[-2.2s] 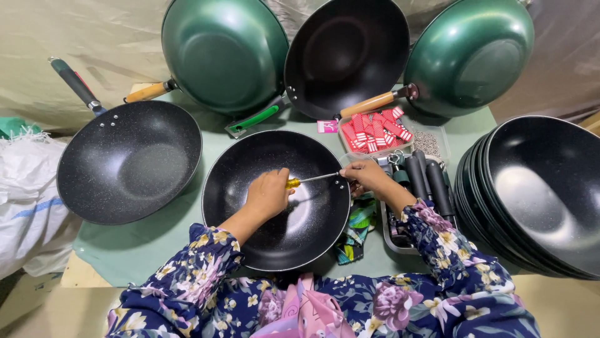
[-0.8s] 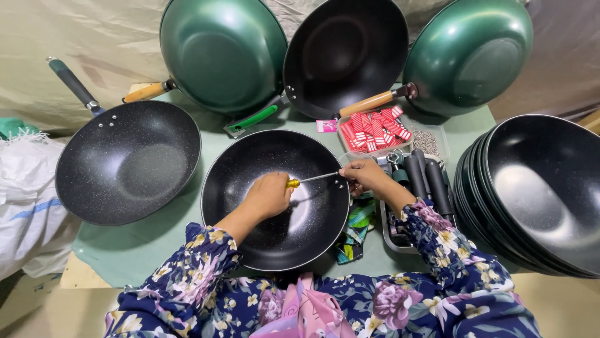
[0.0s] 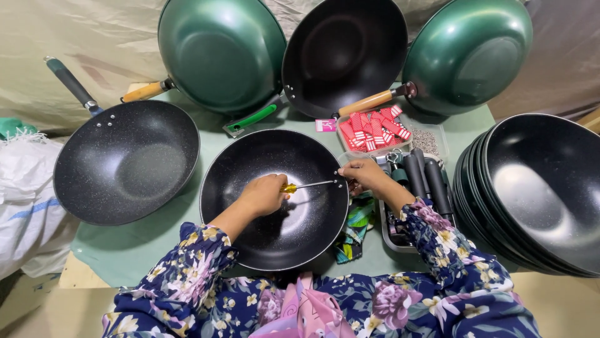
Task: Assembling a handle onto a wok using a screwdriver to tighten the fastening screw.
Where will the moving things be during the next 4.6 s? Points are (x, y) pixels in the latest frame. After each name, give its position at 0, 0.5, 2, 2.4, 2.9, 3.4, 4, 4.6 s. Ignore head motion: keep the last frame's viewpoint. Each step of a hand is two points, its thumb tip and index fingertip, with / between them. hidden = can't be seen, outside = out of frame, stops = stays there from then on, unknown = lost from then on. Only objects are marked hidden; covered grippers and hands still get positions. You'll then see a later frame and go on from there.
left hand: (285, 195)/(283, 187) (287, 196)/(283, 189) (292, 197)/(284, 190) (290, 198)/(284, 187) (293, 200)/(286, 192) (295, 203)/(287, 194) (293, 197)/(287, 189) (294, 196)/(286, 187)

